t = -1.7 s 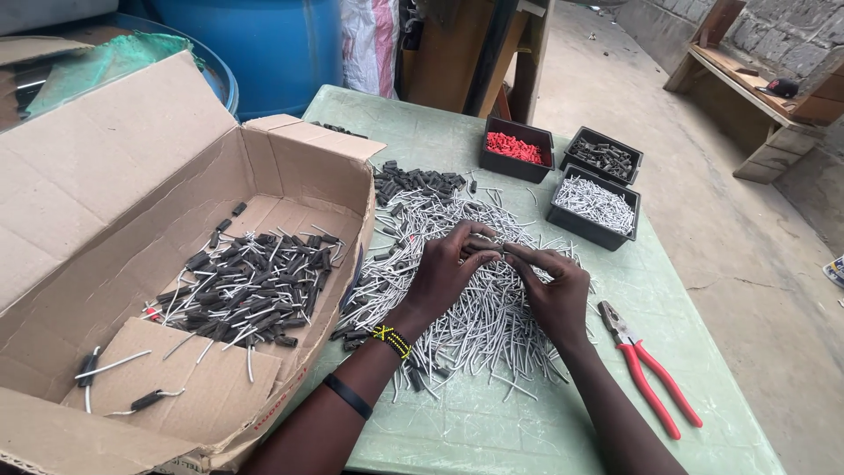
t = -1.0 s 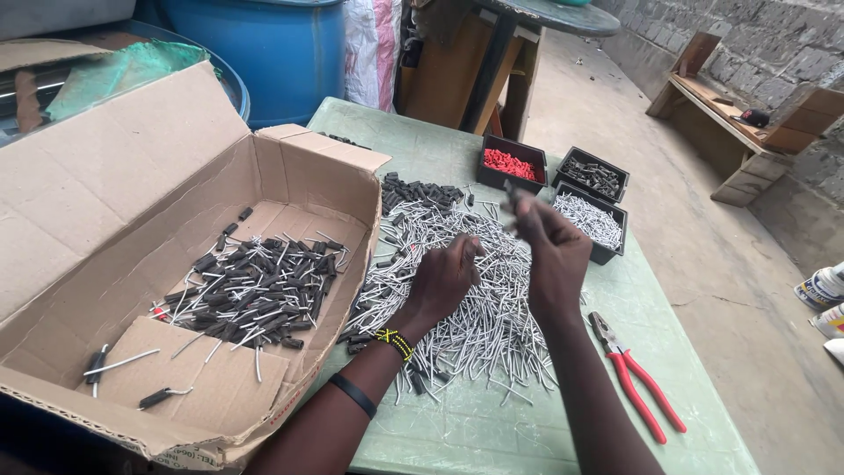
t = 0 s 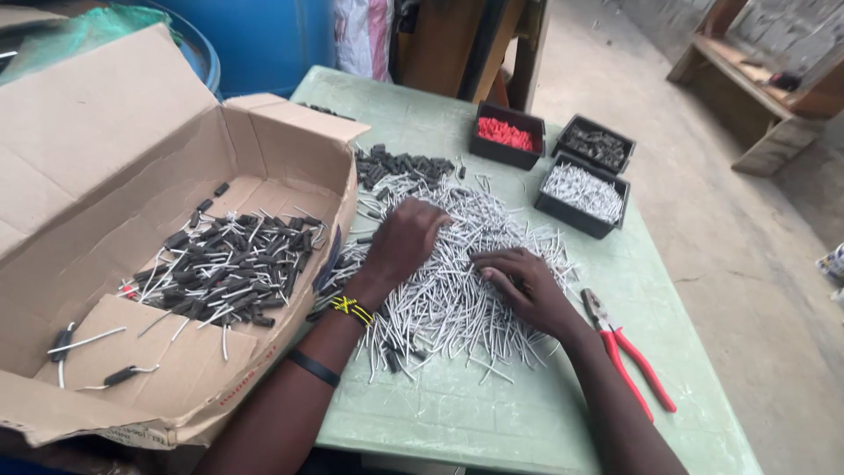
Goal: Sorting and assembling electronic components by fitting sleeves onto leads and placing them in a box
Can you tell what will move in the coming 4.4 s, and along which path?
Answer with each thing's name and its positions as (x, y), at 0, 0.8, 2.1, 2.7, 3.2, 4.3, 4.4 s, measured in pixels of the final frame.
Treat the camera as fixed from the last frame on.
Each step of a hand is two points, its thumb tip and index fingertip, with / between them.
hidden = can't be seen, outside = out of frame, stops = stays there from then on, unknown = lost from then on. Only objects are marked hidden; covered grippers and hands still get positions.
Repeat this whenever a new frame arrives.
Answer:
white wire lead: hidden hidden (489, 260) (503, 250) (509, 247) (526, 236) (523, 235)
left hand: (450, 218)/(445, 219) (388, 230)/(393, 222) (391, 225)/(394, 220) (396, 228)/(399, 210) (421, 221)/(434, 208) (465, 213)/(461, 198) (476, 221)/(471, 205)
right hand: (484, 269)/(470, 268) (487, 266)/(490, 256) (482, 270)/(484, 257) (491, 258)/(493, 249) (498, 254)/(497, 247) (520, 239)/(523, 232) (521, 237)/(524, 231)

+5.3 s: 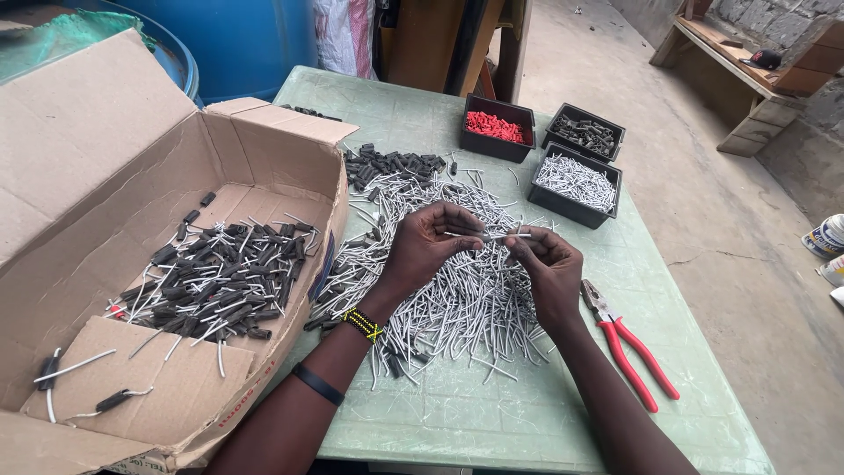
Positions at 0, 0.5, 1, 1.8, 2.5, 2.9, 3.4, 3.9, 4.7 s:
black sleeve: (483, 236) (508, 242) (479, 153) hidden hidden hidden hidden hidden hidden
black sleeve: hidden hidden hidden hidden (458, 224) (462, 225) (474, 236) (513, 188) hidden
left hand: (484, 243)/(477, 222) (474, 237)/(462, 223) (453, 215)/(456, 205) (384, 236)/(391, 237) (462, 230)/(468, 210) (468, 233)/(473, 211) (477, 245)/(482, 219) (426, 201)/(434, 193) (391, 229)/(395, 215)
right hand: (506, 241)/(512, 234) (502, 241)/(504, 237) (527, 180)/(526, 181) (496, 226)/(496, 221) (497, 240)/(497, 233) (498, 236)/(497, 231) (483, 246)/(484, 235) (521, 200)/(527, 186) (434, 228)/(423, 225)

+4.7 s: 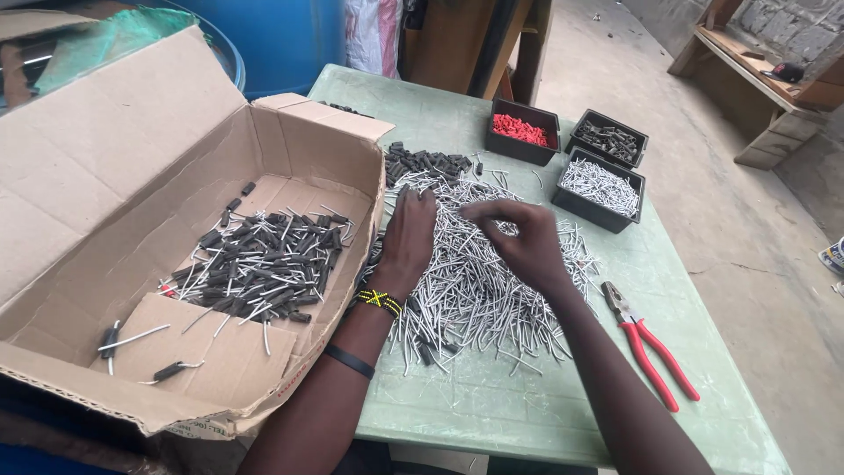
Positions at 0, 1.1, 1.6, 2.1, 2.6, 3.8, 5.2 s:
black sleeve: hidden hidden hidden (494, 214) (499, 213) (515, 199) hidden
left hand: (422, 223)/(427, 209) (419, 213)/(424, 190) (422, 212)/(423, 197) (495, 221)/(499, 212) (498, 219)/(504, 211) (487, 220)/(481, 216) (488, 248)/(484, 243)
right hand: (473, 222)/(463, 218) (507, 239)/(501, 233) (504, 238)/(498, 233) (523, 227)/(521, 216) (524, 229)/(518, 216) (513, 216)/(515, 202) (445, 187)/(445, 178)

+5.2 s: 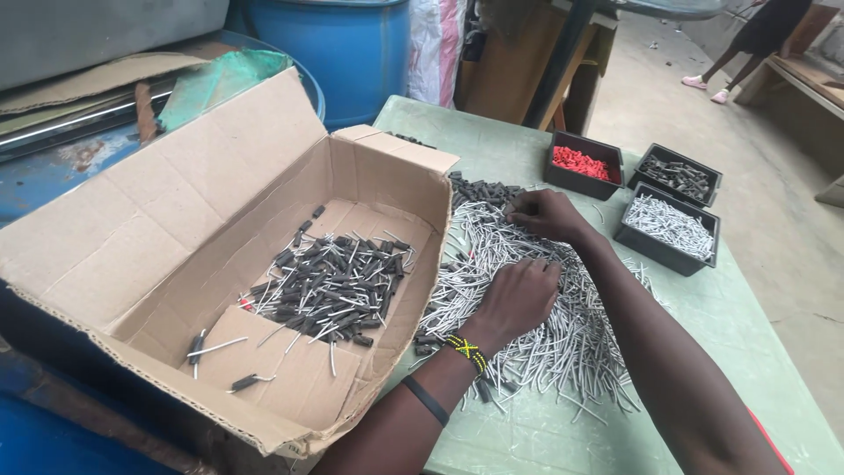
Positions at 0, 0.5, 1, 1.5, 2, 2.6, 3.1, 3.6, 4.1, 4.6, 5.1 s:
black sleeve: hidden (594, 254) (590, 282) (606, 274) (587, 278) (623, 250) hidden hidden hidden hidden hidden
left hand: (552, 287)/(548, 282) (547, 278)/(551, 271) (561, 275)/(572, 259) (551, 241)/(558, 235) (582, 264)/(584, 256) (565, 253)/(573, 253) (523, 267)/(536, 264) (532, 268)/(541, 264) (531, 273)/(542, 269) (524, 276)/(538, 267) (523, 273)/(542, 262)
right hand: (506, 221)/(505, 212) (589, 263)/(598, 248) (586, 288)/(587, 282) (600, 280)/(603, 268) (591, 285)/(593, 273) (626, 255)/(630, 243) (525, 240)/(527, 231) (573, 290)/(574, 266) (572, 227)/(571, 215) (541, 233)/(534, 222) (591, 250)/(589, 232)

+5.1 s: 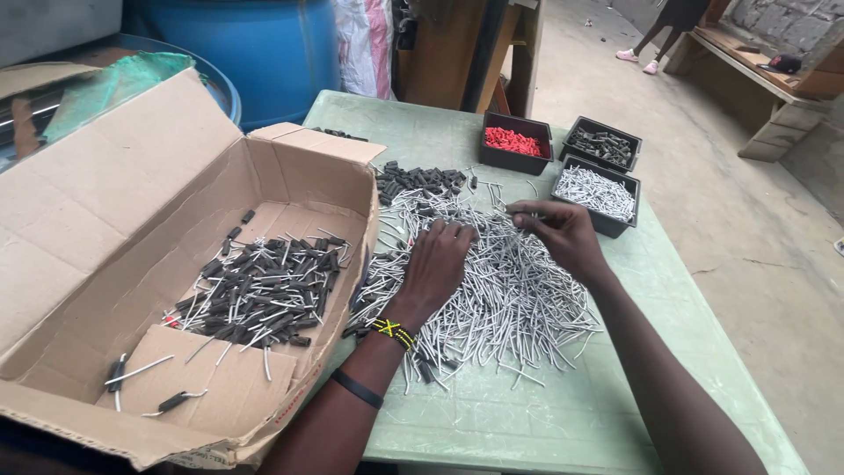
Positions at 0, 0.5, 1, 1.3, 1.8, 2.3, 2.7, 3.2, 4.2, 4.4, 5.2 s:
black sleeve: (514, 215) (509, 248) (515, 243) (515, 240) (516, 234) (517, 237) (502, 254) (531, 216) hidden hidden hidden
white wire lead: hidden hidden hidden (477, 228) (492, 229) (499, 235) (493, 252) hidden hidden hidden hidden
left hand: (457, 251)/(473, 239) (471, 230)/(478, 229) (471, 225)/(472, 222) (472, 217)/(471, 220) (487, 225)/(485, 226) (487, 230)/(487, 229) (497, 261)/(498, 240) (490, 275)/(499, 266) (482, 278)/(490, 273) stops
right hand: (510, 221)/(508, 204) (510, 251)/(508, 236) (509, 250)/(516, 236) (512, 246)/(515, 234) (516, 243)/(521, 232) (517, 243)/(522, 231) (503, 261)/(508, 247) (524, 217)/(531, 205) (489, 217)/(478, 215) (499, 214)/(478, 217) (489, 207)/(474, 206)

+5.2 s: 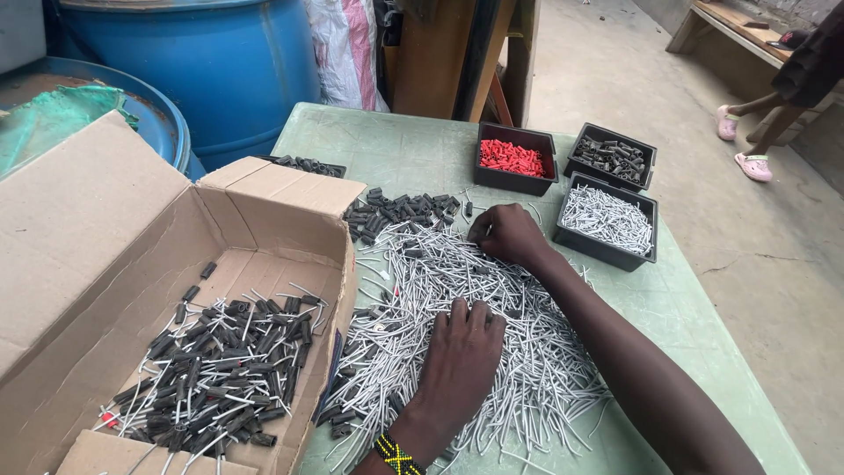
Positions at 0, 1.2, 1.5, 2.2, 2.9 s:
right hand: (489, 240)/(472, 239) (495, 230)/(495, 233) (499, 238)/(499, 242) (491, 233)/(489, 234) (495, 218)/(486, 214)

